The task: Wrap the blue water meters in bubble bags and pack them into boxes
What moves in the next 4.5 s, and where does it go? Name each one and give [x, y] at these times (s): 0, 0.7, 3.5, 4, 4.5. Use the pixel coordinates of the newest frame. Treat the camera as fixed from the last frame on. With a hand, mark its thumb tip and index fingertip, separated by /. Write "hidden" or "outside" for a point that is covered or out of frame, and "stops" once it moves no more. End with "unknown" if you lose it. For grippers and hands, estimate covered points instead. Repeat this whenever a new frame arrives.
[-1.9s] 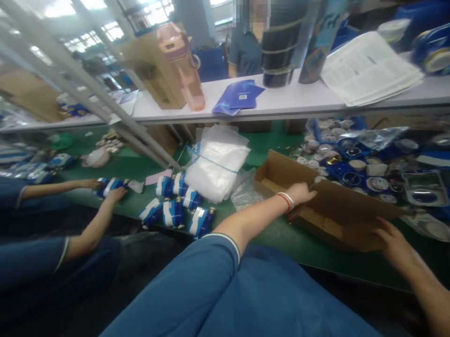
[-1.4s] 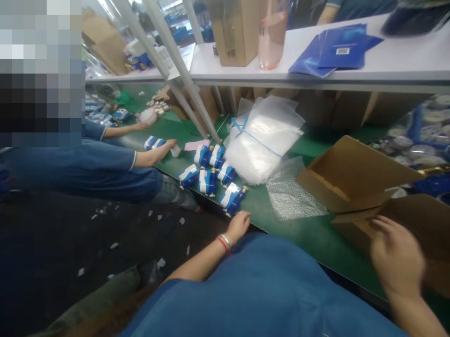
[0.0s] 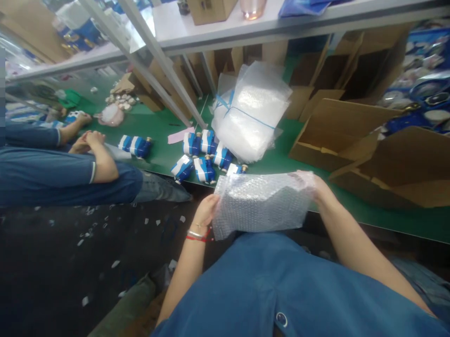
clear bubble bag: [262, 203] [227, 225] hidden hidden [233, 180]
blue water meter: [236, 171] hidden [261, 183] [260, 195] [259, 214]
left hand: [219, 198]/[220, 200] [202, 219]/[209, 213] unknown
right hand: [302, 170]/[298, 173] [257, 190]/[249, 191] [271, 177]/[258, 179] unknown

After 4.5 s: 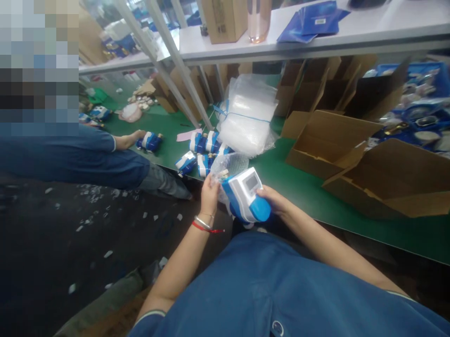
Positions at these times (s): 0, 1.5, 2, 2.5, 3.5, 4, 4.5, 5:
brown cardboard box: [390, 183] [390, 183] [390, 183] [390, 183] [390, 183] [390, 183] [403, 154] [381, 161]
brown cardboard box: [325, 145] [325, 145] [325, 145] [325, 145] [325, 145] [325, 145] [325, 145] [315, 134]
clear bubble bag: [229, 168] [316, 163] hidden hidden [366, 166] [366, 166] [366, 166] hidden
blue water meter: [246, 197] hidden hidden hidden [366, 166] [366, 166] [366, 166] hidden
left hand: [221, 183]/[219, 174] [311, 196]/[314, 200] [339, 187]/[345, 192] [291, 175]/[287, 179] [308, 180]/[303, 182] [301, 181]/[299, 183] [292, 182]/[291, 183] [235, 176]/[233, 169]

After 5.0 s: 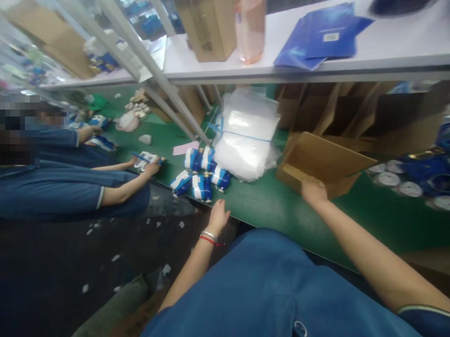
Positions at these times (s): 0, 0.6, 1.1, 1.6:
brown cardboard box: [414, 225] [367, 236] stops
brown cardboard box: [322, 166] [330, 179] stops
blue water meter: [221, 177] [220, 176] [227, 178] [231, 187]
left hand: [229, 211]/[227, 201] [222, 179]/[218, 171] [228, 190]/[228, 176] [227, 193]/[229, 190]
right hand: [305, 187]/[303, 181] [282, 203]/[284, 196] [232, 183]/[235, 180] [238, 183]/[235, 184]

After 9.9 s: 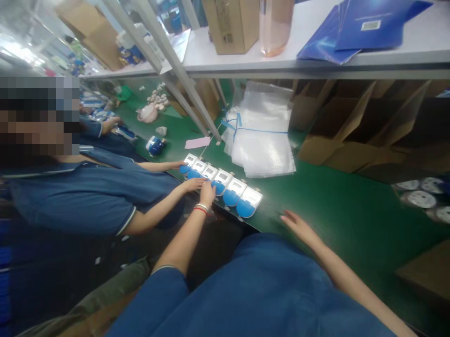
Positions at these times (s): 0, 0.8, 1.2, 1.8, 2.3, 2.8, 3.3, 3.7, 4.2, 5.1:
blue water meter: [249, 202] [260, 204] [321, 241] [330, 252] [331, 253] [332, 256] [332, 256] hidden hidden [336, 252]
blue water meter: [234, 192] [243, 195] [296, 224] [301, 232] [302, 232] [301, 229] [295, 226] stops
blue water meter: [221, 182] [257, 200] [275, 210] [279, 215] [281, 220] [280, 219] [276, 214] [274, 211] stops
clear bubble bag: hidden hidden hidden hidden hidden hidden [278, 162] [268, 154] [258, 137] [262, 193]
right hand: [287, 216]/[287, 210] [265, 202]/[267, 199] [323, 235]/[322, 230] [316, 265]/[326, 247] [333, 247]/[335, 238] [349, 277]/[365, 265] [360, 265]/[349, 254] unknown

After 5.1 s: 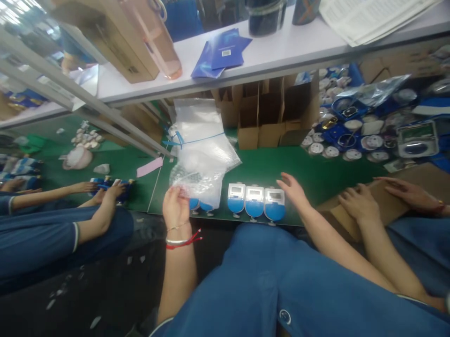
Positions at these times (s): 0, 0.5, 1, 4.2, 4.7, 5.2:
blue water meter: [275, 204] [290, 189] [283, 207] hidden [299, 166] [302, 169]
clear bubble bag: [198, 183] [215, 178] [272, 170] hidden [305, 165] [311, 169]
left hand: [184, 189]/[180, 186] [206, 179]/[203, 178] [258, 175]/[261, 177] [228, 212]/[232, 210] [232, 205]/[232, 198] [235, 195]/[227, 185]
right hand: [271, 184]/[269, 179] [285, 203]/[298, 189] [297, 208]/[279, 196] unknown

